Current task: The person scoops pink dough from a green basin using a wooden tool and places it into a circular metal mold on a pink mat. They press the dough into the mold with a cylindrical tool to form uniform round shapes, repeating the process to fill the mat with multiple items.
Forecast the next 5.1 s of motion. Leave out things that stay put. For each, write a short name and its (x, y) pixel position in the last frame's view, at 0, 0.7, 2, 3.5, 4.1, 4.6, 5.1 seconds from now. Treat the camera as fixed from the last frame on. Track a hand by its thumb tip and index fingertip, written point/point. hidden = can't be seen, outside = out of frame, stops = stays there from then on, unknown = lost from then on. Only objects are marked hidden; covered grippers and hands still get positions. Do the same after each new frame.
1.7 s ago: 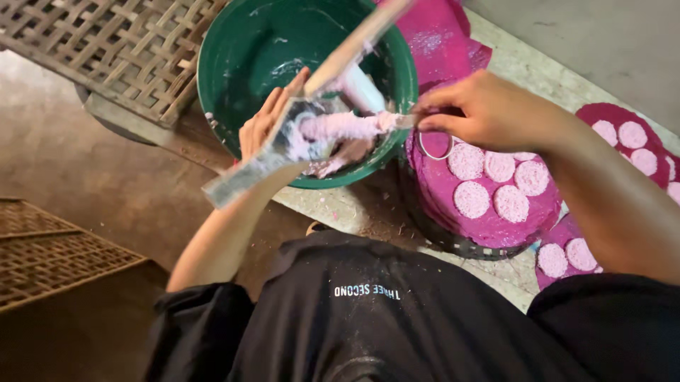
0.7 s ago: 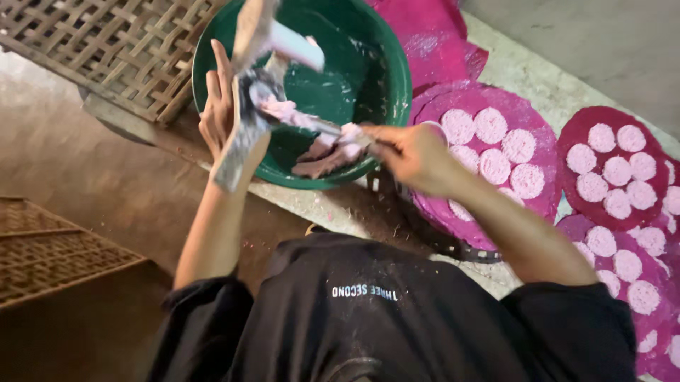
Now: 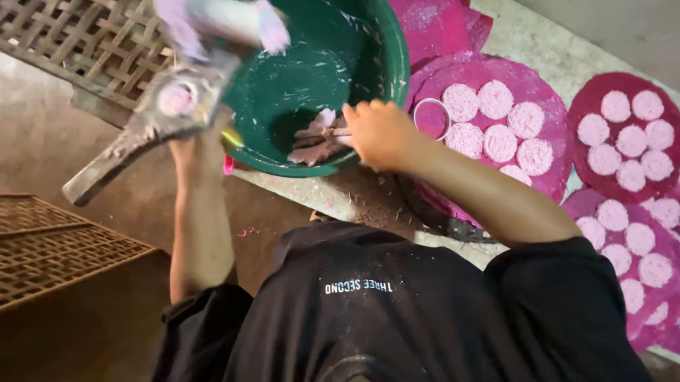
wooden dough press with brass nozzle: (183, 95) (474, 232) (595, 226) (635, 243) (619, 234) (549, 183) (478, 154)
small wooden spatula: (334, 134) (362, 128) stops
circular ring mold: (431, 119) (431, 119) (431, 119) (461, 151) (481, 173) stops
left hand: (224, 109)/(208, 86) (442, 233)/(453, 216) (364, 136)/(359, 121) (427, 180)/(412, 119) (376, 154)/(375, 140) (450, 141)/(453, 110) (406, 85)/(427, 100)
right hand: (348, 136)/(346, 108) (517, 264)/(541, 234) (531, 269)/(530, 257) (555, 248)/(572, 238) (545, 246)/(566, 233) (579, 227)/(518, 229) (509, 174)/(500, 213)

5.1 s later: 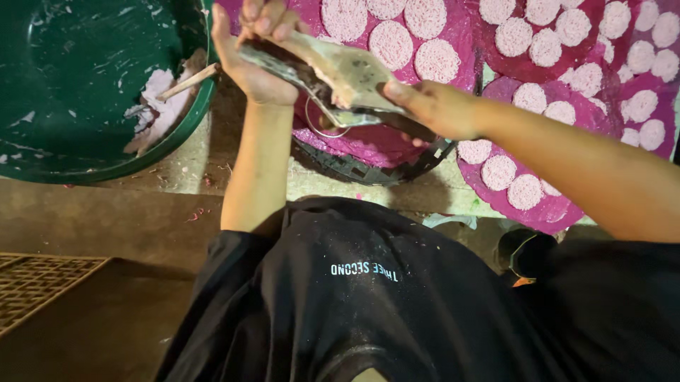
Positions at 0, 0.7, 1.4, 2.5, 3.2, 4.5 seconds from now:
wooden dough press with brass nozzle: (338, 76) (324, 70) (327, 71) outside outside outside
circular ring mold: (328, 115) (328, 115) (328, 115) (306, 125) (281, 157) (281, 157)
pink mat with dough rounds: (385, 53) (385, 53) (385, 53) (385, 53) (392, 64) (453, 95)
left hand: (213, 8)/(251, 22) (214, 3)/(238, 21) (225, 5)/(245, 19) (329, 148)/(285, 118) (295, 93)/(283, 66) (297, 79)/(307, 56)
right hand: (392, 87)/(405, 132) (362, 90)/(373, 100) (368, 85)/(386, 115) outside (472, 45)/(481, 42) (474, 40)/(486, 34)

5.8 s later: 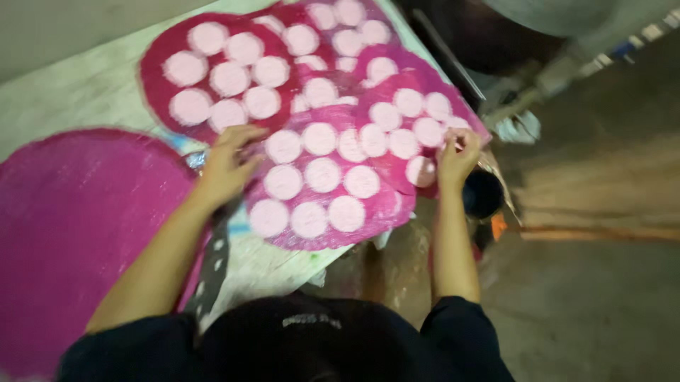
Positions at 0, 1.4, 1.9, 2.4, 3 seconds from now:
circular ring mold: hidden (41, 333) outside stops
pink mat with dough rounds: (398, 133) (155, 349) (155, 349) hidden hidden
left hand: (260, 159)/(263, 133) (16, 354)/(2, 358) outside outside outside
right hand: (448, 138)/(453, 135) outside outside outside outside

